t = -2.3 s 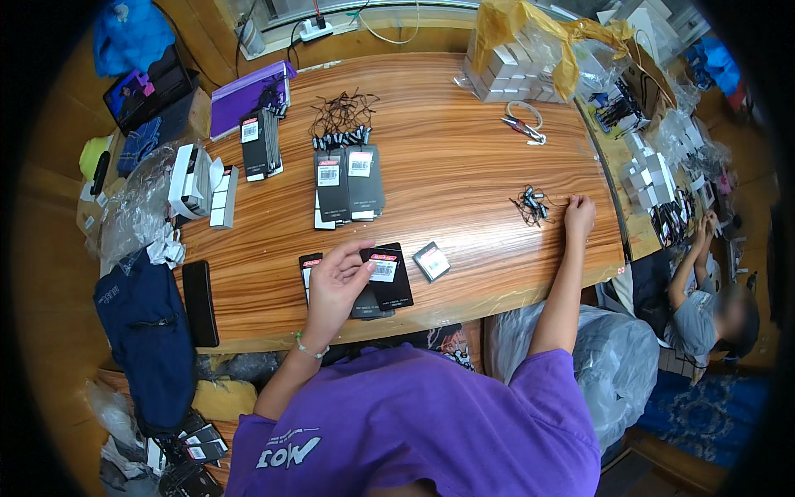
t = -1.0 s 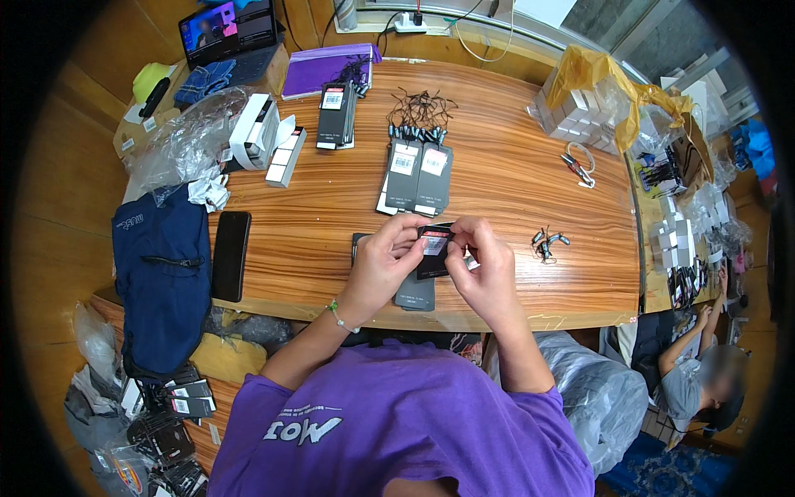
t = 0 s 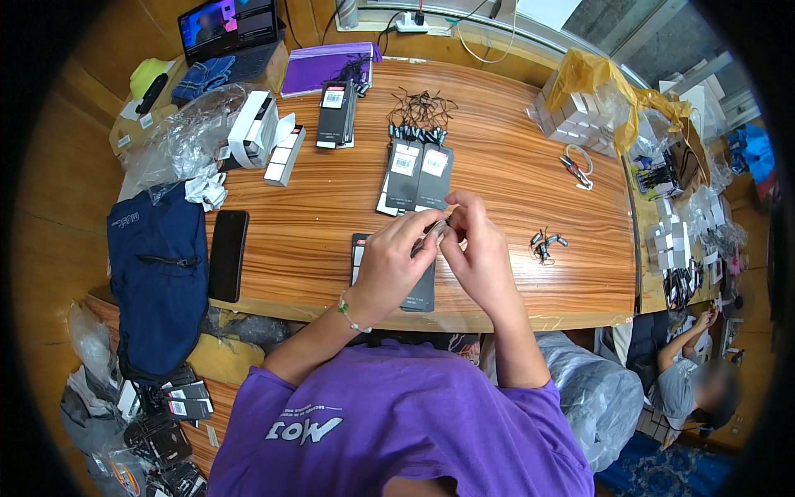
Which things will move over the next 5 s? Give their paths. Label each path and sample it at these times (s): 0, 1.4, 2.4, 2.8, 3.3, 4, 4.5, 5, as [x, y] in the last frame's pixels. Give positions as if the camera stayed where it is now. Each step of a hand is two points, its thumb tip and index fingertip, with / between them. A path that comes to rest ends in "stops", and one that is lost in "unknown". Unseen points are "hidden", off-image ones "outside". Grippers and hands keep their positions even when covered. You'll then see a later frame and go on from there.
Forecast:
black hang tag with barcode sticker: [427, 237] hidden [397, 174] [426, 226] [432, 241] [415, 249] [404, 254] [413, 253]
narrow white label tag: [359, 258] [359, 258] [359, 258] [359, 258] [359, 258] [389, 247] [382, 260] [355, 207]
black string with plastic seal: [448, 220] hidden [438, 250] [444, 203] [456, 216] [400, 213] [400, 215] [417, 215]
left hand: [433, 235]/[438, 214] [432, 230]/[442, 212] [423, 233]/[437, 224] [410, 232]/[417, 214] [365, 263]/[361, 225] [389, 229]/[386, 213] [394, 235]/[396, 219] [396, 237]/[405, 230]
right hand: [449, 231]/[453, 202] [455, 219]/[462, 204] [447, 198]/[446, 201] [502, 169]/[494, 164] [482, 189]/[488, 166] [407, 219]/[410, 204] [409, 217]/[410, 205] [435, 196]/[426, 200]

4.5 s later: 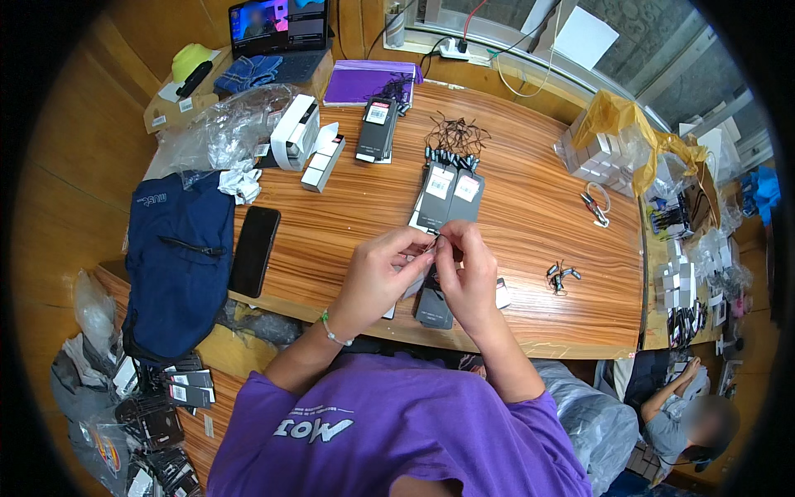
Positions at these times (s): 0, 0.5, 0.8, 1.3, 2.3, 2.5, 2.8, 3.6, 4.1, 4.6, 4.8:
black hang tag with barcode sticker: [436, 276] [444, 275] [438, 252] [451, 280] [425, 274] [428, 246] [420, 274] [429, 255] [438, 288] [435, 272] [444, 270]
narrow white label tag: [415, 278] [397, 226] [401, 252] [473, 199] [420, 230] [422, 230] [425, 234] hidden hidden [414, 306] [420, 301]
black string with plastic seal: [437, 239] [452, 240] [439, 238] [438, 238] [437, 237] [439, 235] [442, 236] [442, 247] [442, 249] [467, 212] [484, 206]
left hand: [429, 257]/[432, 242] [431, 259]/[442, 253] [434, 244]/[429, 235] [454, 262]/[454, 248] [421, 234]/[422, 218] [424, 234]/[422, 217] [425, 241]/[425, 226] [429, 248]/[429, 238] [435, 251]/[435, 239] [443, 252]/[441, 215] [451, 250]/[455, 221]
right hand: [445, 241]/[447, 230] [471, 225]/[462, 227] [511, 210]/[498, 212] [514, 207]/[505, 208] [448, 236]/[455, 225] [450, 236]/[456, 224] [449, 239]/[455, 225] [453, 239]/[457, 228] [453, 239]/[444, 237] [475, 220]/[461, 234] [487, 215]/[474, 225]

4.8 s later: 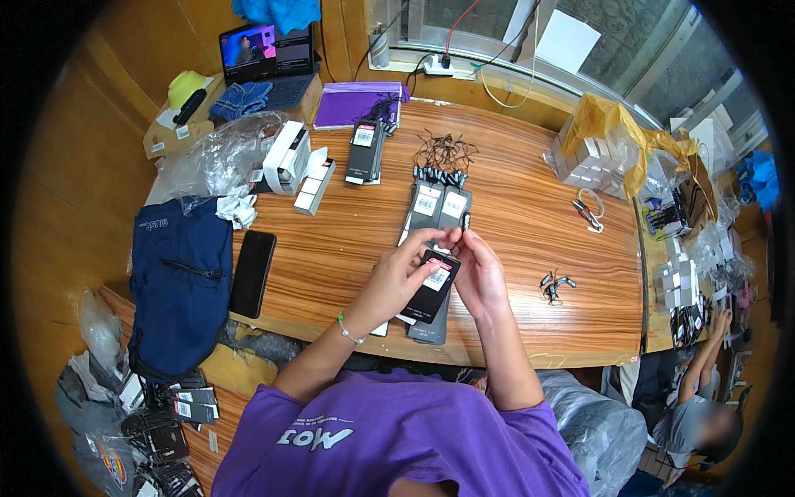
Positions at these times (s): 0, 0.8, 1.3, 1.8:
black hang tag with barcode sticker: [430, 287] [444, 289] [426, 291] [420, 300]
narrow white label tag: [406, 318] [418, 310] [397, 311] [387, 314]
black string with plastic seal: [466, 222] [479, 231] [477, 239] [460, 253]
left hand: [436, 267]/[439, 239] [449, 266]/[453, 250] [439, 269]/[443, 255] [439, 274]/[443, 261]
right hand: [469, 231]/[457, 241] [469, 234]/[449, 252] [455, 245]/[448, 237] [440, 270]/[442, 263]

